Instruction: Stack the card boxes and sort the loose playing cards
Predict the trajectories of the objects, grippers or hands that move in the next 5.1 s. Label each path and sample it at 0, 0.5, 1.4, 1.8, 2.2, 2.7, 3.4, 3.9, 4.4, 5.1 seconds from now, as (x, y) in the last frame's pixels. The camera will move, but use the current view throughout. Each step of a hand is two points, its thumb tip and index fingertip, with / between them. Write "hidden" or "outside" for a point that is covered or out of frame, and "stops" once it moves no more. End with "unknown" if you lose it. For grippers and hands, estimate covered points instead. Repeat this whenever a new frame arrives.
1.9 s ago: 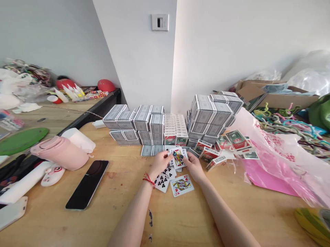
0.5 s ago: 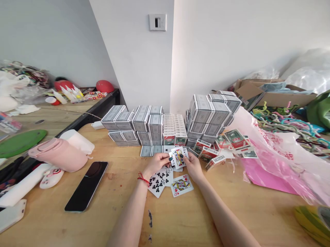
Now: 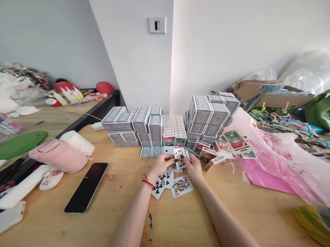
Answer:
left hand: (177, 160)/(178, 159) (177, 158)/(176, 161) (172, 156)/(173, 161) (173, 155)/(172, 164) (173, 154)/(170, 161) (171, 154)/(169, 161) (179, 161)/(181, 159) (178, 160)/(177, 163) stops

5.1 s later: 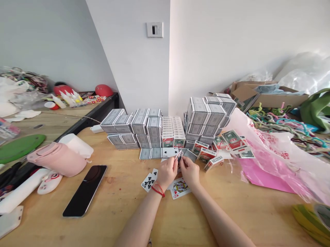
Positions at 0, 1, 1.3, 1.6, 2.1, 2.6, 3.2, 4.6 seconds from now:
face playing card (held and folded with a second card): (179, 158) (175, 157) (175, 157) (176, 159) (178, 161) (172, 164) (176, 159) (178, 159)
left hand: (176, 161)/(176, 163) (171, 157)/(171, 161) (170, 156)/(170, 160) (172, 156)/(171, 163) (176, 158)/(176, 164) (176, 157)/(177, 154) (174, 154)/(175, 156) (174, 156)/(173, 151)
right hand: (181, 160)/(178, 159) (179, 161)/(177, 155) (181, 158)/(178, 158) (182, 159)/(180, 159) (181, 158)/(183, 163) (175, 164)/(178, 165) (179, 160)/(183, 162) (182, 157)/(181, 153)

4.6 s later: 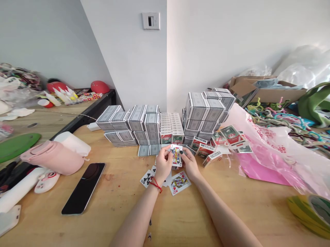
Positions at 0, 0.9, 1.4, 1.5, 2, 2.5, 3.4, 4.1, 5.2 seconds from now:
face playing card (held and folded with a second card): (176, 155) (176, 158) (176, 162) (176, 161) (172, 162) (172, 159) (172, 161) (173, 153) (175, 155)
left hand: (172, 153)/(171, 147) (171, 155)/(172, 153) (170, 156)/(172, 156) (171, 156)/(172, 156) (170, 154)/(173, 152) (173, 154)/(172, 156) (172, 153)/(171, 159) (174, 155)/(173, 155) (173, 153)/(173, 151)
right hand: (181, 153)/(179, 150) (181, 155)/(179, 152) (180, 157)/(180, 156) (182, 155)/(180, 155) (178, 155)/(178, 158) (176, 156)/(177, 158) (175, 157)/(176, 160) (182, 152)/(180, 152) (181, 152)/(183, 153)

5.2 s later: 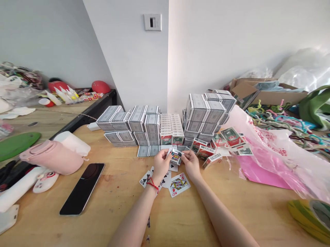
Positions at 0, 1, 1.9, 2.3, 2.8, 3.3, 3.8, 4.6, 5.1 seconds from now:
face playing card (held and folded with a second card): (175, 156) (175, 162) (175, 158) (172, 160) (173, 161) (173, 162) (174, 163) (172, 160) (172, 160)
left hand: (173, 154)/(173, 152) (173, 155)/(175, 153) (172, 155)/(175, 151) (167, 156)/(169, 156) (168, 157)/(171, 156) (170, 156)/(169, 159) (171, 156)/(172, 153) (172, 155)/(173, 157) (173, 156)/(173, 157)
right hand: (181, 154)/(183, 154) (177, 157)/(177, 158) (181, 155)/(180, 153) (177, 157)/(176, 156) (177, 158)/(177, 156) (176, 159)/(178, 159) (178, 156)/(178, 159) (174, 160)/(174, 160) (173, 160)/(174, 160)

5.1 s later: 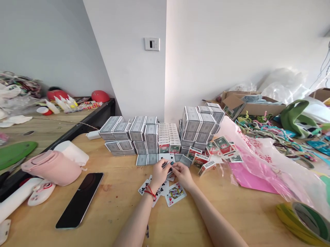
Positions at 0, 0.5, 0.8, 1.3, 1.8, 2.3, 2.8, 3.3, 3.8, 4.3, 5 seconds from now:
face playing card (held and folded with a second card): (170, 168) (170, 169) (171, 169) (170, 170) (170, 170) (170, 170) (168, 169) (169, 170) (169, 170) (168, 168) (172, 162)
left hand: (170, 164)/(171, 165) (171, 163)/(172, 166) (171, 163)/(172, 166) (171, 164)/(170, 170) (170, 163)/(171, 169) (171, 164)/(171, 169) (168, 161)/(169, 165) (169, 163)/(168, 167) (169, 164)/(168, 166) (167, 163)/(166, 167) (165, 159)/(168, 160)
right hand: (171, 168)/(172, 168) (172, 168)/(173, 170) (171, 169)/(173, 170) (171, 168)/(172, 174) (171, 168)/(174, 177) (171, 168)/(175, 178) (172, 168)/(174, 178) (172, 171)/(174, 180) (171, 171)/(172, 177) (169, 171)/(169, 178) (176, 162)/(175, 166)

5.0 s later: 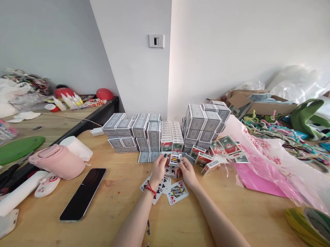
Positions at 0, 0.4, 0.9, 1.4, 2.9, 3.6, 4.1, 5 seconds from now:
face playing card (held and folded with a second card): (174, 160) (174, 163) (174, 160) (174, 158) (175, 162) (180, 156) (176, 159) (176, 161)
left hand: (167, 156)/(171, 158) (171, 160)/(171, 163) (171, 160)/(170, 158) (170, 160)/(171, 155) (170, 158)/(173, 161) (173, 162)/(171, 165) (176, 167)/(174, 168) (173, 168)/(175, 170)
right hand: (178, 161)/(177, 164) (178, 160)/(176, 165) (177, 161)/(177, 163) (178, 161)/(175, 160) (182, 161)/(178, 157) (186, 158)/(183, 157) (181, 161)/(177, 155) (181, 160)/(178, 154)

